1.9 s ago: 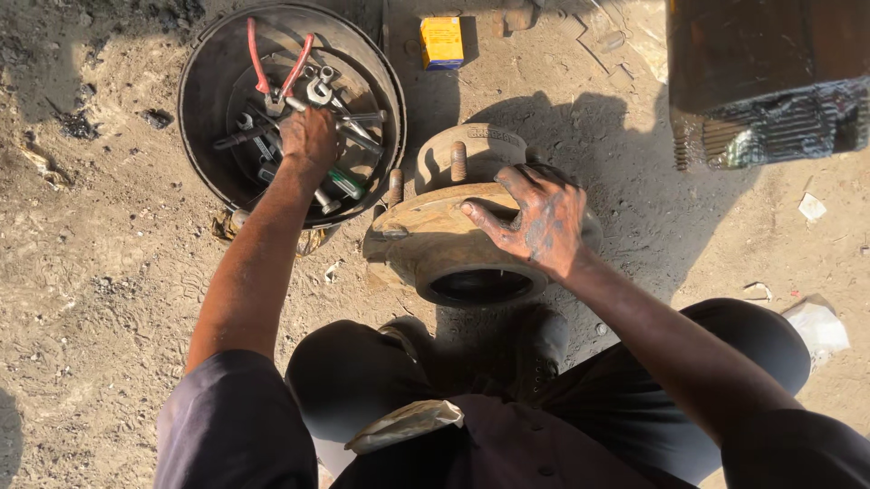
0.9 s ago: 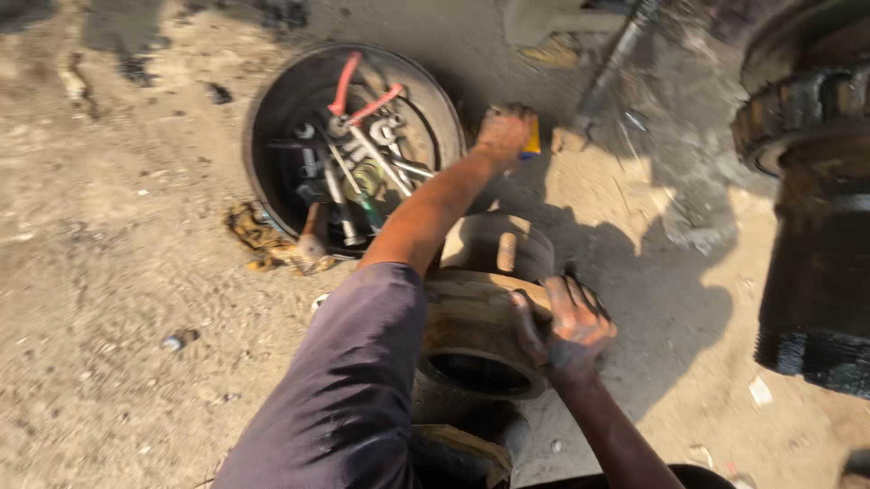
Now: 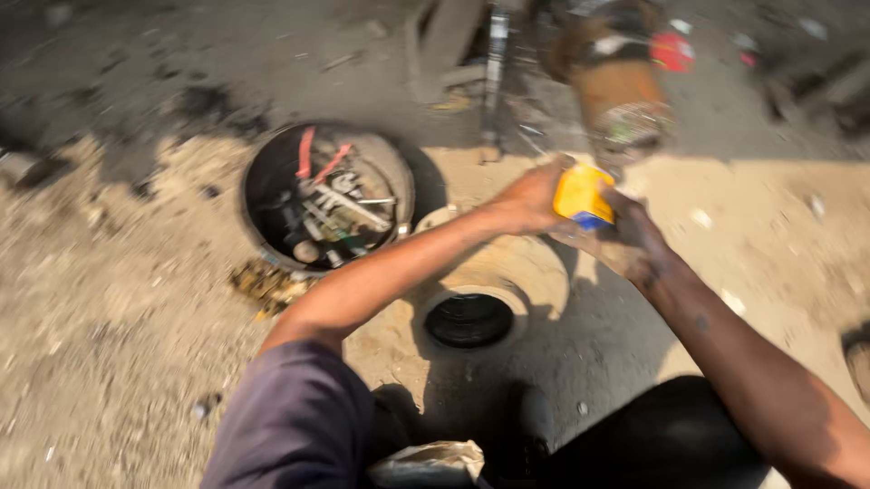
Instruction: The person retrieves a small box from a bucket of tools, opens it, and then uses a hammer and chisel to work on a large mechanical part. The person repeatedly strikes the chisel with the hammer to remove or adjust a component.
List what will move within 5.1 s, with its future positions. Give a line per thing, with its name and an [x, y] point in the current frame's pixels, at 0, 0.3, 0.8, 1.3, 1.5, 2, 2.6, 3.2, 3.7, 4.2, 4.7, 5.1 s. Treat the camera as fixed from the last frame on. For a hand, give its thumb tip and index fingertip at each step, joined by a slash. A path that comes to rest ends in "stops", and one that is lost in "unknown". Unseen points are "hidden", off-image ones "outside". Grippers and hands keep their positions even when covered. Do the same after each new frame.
small yellow and blue box: [583, 196] [623, 221] [620, 221] [608, 226] [610, 234] [632, 223] [634, 216] [608, 233] [599, 218] [599, 203] [562, 185] [557, 189]
round black pan of tools: [328, 197] [328, 197] [328, 197] [328, 197] [328, 197] [328, 197] [328, 197] [328, 197] [328, 197] [328, 197] [327, 163] [335, 173]
left hand: [574, 232]/[572, 168] [607, 212]/[595, 177] [581, 238]/[593, 185] [577, 238]/[576, 194] [572, 244]/[574, 199] [593, 238]/[585, 200] [588, 233]/[588, 192] [575, 220]/[574, 225] [602, 228]/[606, 188] [338, 116]/[319, 103] [268, 186]/[260, 191] [277, 184]/[275, 190]
right hand: [603, 185]/[575, 184] [608, 212]/[604, 194] [586, 241]/[606, 192] [570, 237]/[611, 191] [568, 246]/[594, 188] [602, 223]/[633, 173] [602, 205]/[590, 195] [592, 216]/[601, 194] [610, 218]/[605, 198] [616, 199]/[602, 195] [589, 169]/[570, 179] [588, 174]/[577, 180]

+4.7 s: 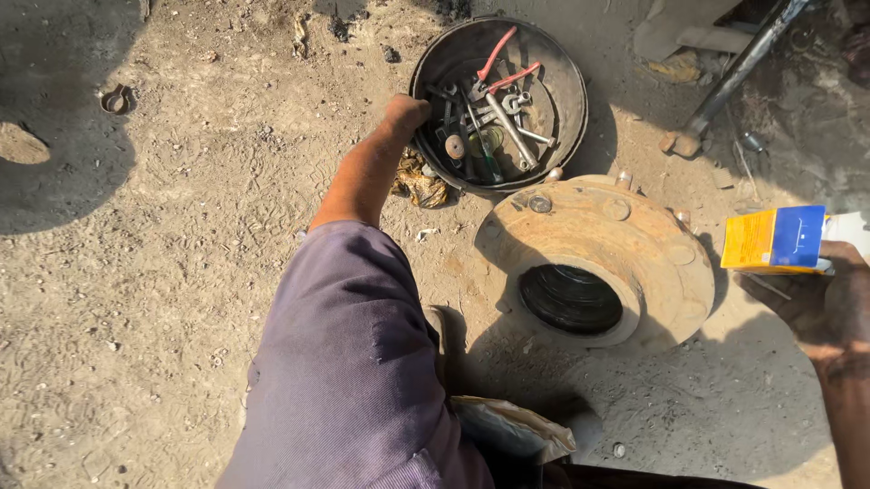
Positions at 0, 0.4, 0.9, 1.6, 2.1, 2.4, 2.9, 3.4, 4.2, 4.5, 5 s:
small yellow and blue box: [778, 239] [766, 241] [780, 271] [729, 438] [694, 439] stops
round black pan of tools: [499, 105] [503, 118] [523, 116] [508, 129] [521, 127] [519, 118] [533, 113] [553, 117] [798, 141] [831, 208] [859, 239]
wooden-handled sledge hammer: [454, 144] [454, 144] [515, 140] [496, 173] [515, 176] [504, 154] [502, 136] [512, 138] [746, 138] [784, 184] outside
green-handled screwdriver used as a chisel: [489, 160] [489, 160] [530, 171] [530, 184] [528, 191] [526, 173] [530, 160] [548, 159] [775, 200] [799, 251] [844, 281]
left hand: [426, 107]/[417, 109] [435, 109]/[430, 114] [457, 94]/[449, 96] [440, 122]/[436, 123] [448, 132]/[442, 134] [442, 116]/[432, 117] [461, 106]/[441, 99] [474, 109]/[457, 103] [692, 55]/[688, 46] [716, 90]/[712, 82] [734, 141]/[729, 133]
right hand: [811, 236]/[769, 237] [804, 242]/[778, 242] [805, 275]/[772, 279] [744, 452]/[736, 439] [728, 459]/[718, 449] [709, 376]/[708, 377] [626, 171]/[641, 177] [603, 176]/[633, 174] [865, 231]/outside [869, 284]/outside outside

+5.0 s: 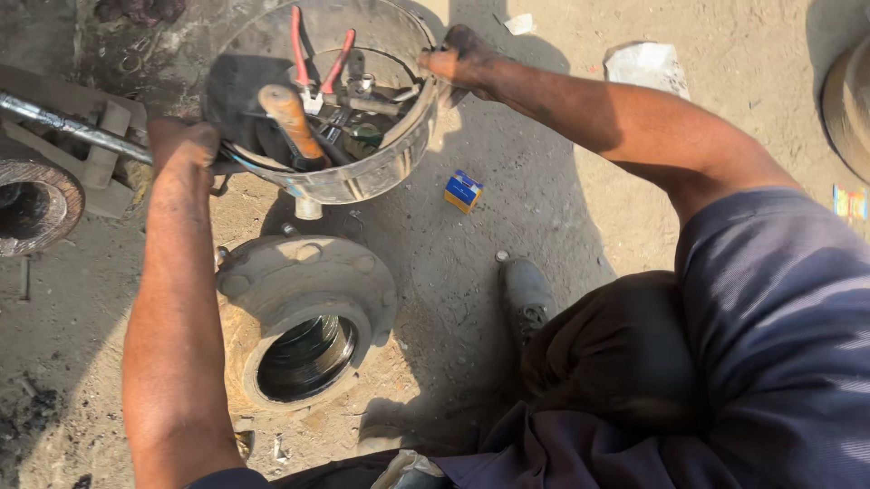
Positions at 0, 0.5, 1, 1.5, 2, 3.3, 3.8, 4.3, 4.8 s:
small yellow and blue box: [462, 192] [462, 192] [462, 192] [509, 203] [545, 174] [500, 165] [504, 178] stops
round black pan of tools: [321, 98] [380, 84] outside [589, 79] stops
wooden-handled sledge hammer: [291, 122] [367, 129] [541, 80] [566, 90] [606, 106] stops
green-handled screwdriver used as a chisel: [362, 134] [415, 126] [587, 60] [599, 128] stops
left hand: [216, 140]/[209, 137] [300, 136]/[293, 129] [482, 128]/[467, 130] [517, 199]/[511, 183] [541, 175]/[544, 143] [484, 172]/[498, 164] [497, 173]/[475, 166] [546, 51]/[516, 65] [509, 219]/[487, 228]
right hand: [420, 60]/[445, 47] [463, 59]/[484, 59] [651, 24]/[653, 36] [670, 65]/[663, 68] [575, 196]/[573, 153] [570, 192]/[565, 177] [574, 219]/[552, 222] [564, 282]/[547, 286] [666, 412]/[652, 409]

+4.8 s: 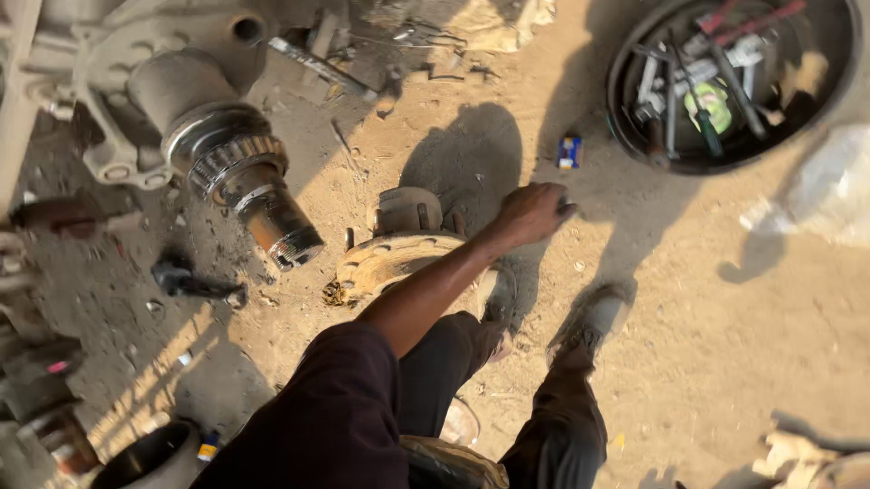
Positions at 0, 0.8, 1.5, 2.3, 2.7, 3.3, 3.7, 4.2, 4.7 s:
wooden-handled sledge hammer: [655, 139] [655, 139] [655, 139] [655, 181] [655, 195] [699, 195] [684, 129] [499, 76] [493, 84]
green-handled screwdriver used as a chisel: [707, 130] [707, 130] [707, 130] [695, 169] [721, 64] [450, 2] [391, 55] [384, 65] [398, 37]
left hand: [563, 210]/[545, 211] [536, 297]/[527, 287] [546, 292]/[539, 281] [701, 178]/[698, 181] [728, 82]/[747, 12] [457, 9]/outside [399, 38]/[388, 46] [382, 46]/[374, 50] [397, 32]/[374, 22]
right hand: [666, 440]/[660, 433] outside [664, 373]/[655, 367] [612, 217]/[612, 205] [683, 208]/[683, 203] [732, 143]/[750, 143] [723, 129]/[749, 134] [534, 145]/[533, 133] [521, 145]/[531, 131]

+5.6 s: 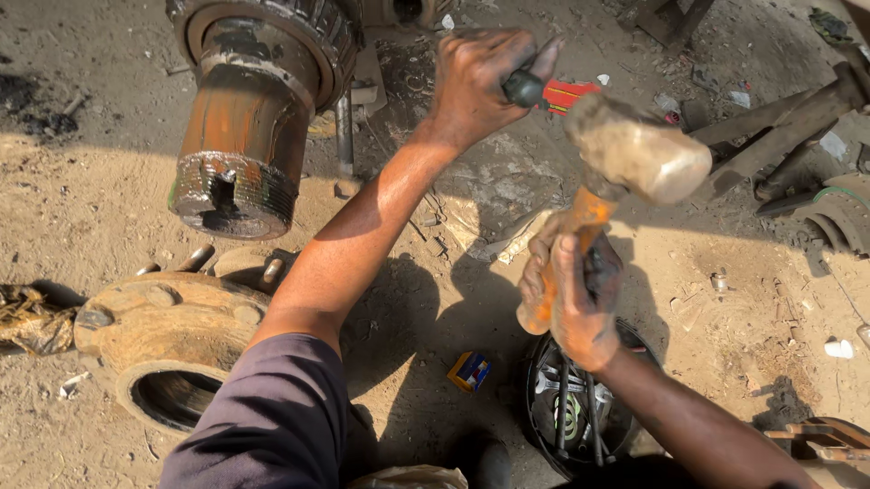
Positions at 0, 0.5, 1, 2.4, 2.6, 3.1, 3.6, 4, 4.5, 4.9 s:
wooden-handled sledge hammer: [595, 204] [541, 197] [534, 198] [580, 232] [574, 231] [571, 233] [560, 235] [556, 231] [621, 230] [548, 205]
green-handled screwdriver used as a chisel: [521, 87] [513, 92] [508, 90] [520, 104] [517, 103] [517, 98] [513, 110] [514, 98] [488, 95] [497, 109]
left hand: [552, 46]/[520, 72] [548, 46]/[514, 76] [541, 45]/[512, 72] [540, 58]/[517, 86] [540, 57]/[520, 82] [539, 51]/[517, 77] [542, 72]/[529, 86] [540, 60]/[525, 74] [512, 44]/[492, 74] [523, 60]/[501, 88]
right hand: [569, 243]/[549, 245] [532, 231]/[490, 233] [520, 242]/[482, 249] [563, 274]/[515, 258] [555, 272]/[509, 261] [551, 273]/[509, 261] [542, 276]/[498, 264] [539, 274]/[495, 264] [606, 278]/[534, 258] [527, 247]/[501, 244]

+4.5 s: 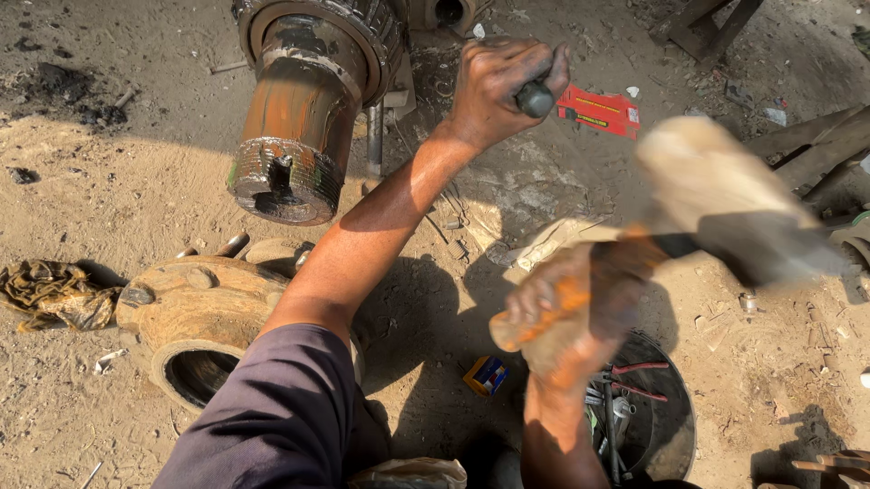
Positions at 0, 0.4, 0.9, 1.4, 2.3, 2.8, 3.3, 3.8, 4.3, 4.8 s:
wooden-handled sledge hammer: [659, 244] [585, 214] [574, 215] [574, 219] [659, 263] [643, 259] [745, 387] [645, 247] [683, 255] [664, 254]
green-handled screwdriver used as a chisel: [533, 99] [541, 114] [542, 114] [549, 114] [547, 114] [547, 103] [547, 97] [516, 88] [568, 102] [567, 85]
left hand: [563, 51]/[539, 79] [572, 67]/[547, 94] [574, 73]/[555, 95] [566, 77]/[546, 92] [576, 75]/[560, 89] [577, 64]/[556, 84] [572, 55]/[557, 74] [537, 40]/[535, 69] [594, 67]/[577, 78] [588, 52]/[581, 53]
right hand: [639, 291]/[566, 266] [560, 254]/[531, 249] [585, 277]/[538, 255] [538, 259]/[539, 251] [636, 311]/[577, 284] [632, 302]/[563, 282] [841, 421]/[763, 373] [609, 280]/[564, 261] [652, 306]/[593, 270] [634, 300]/[581, 264]

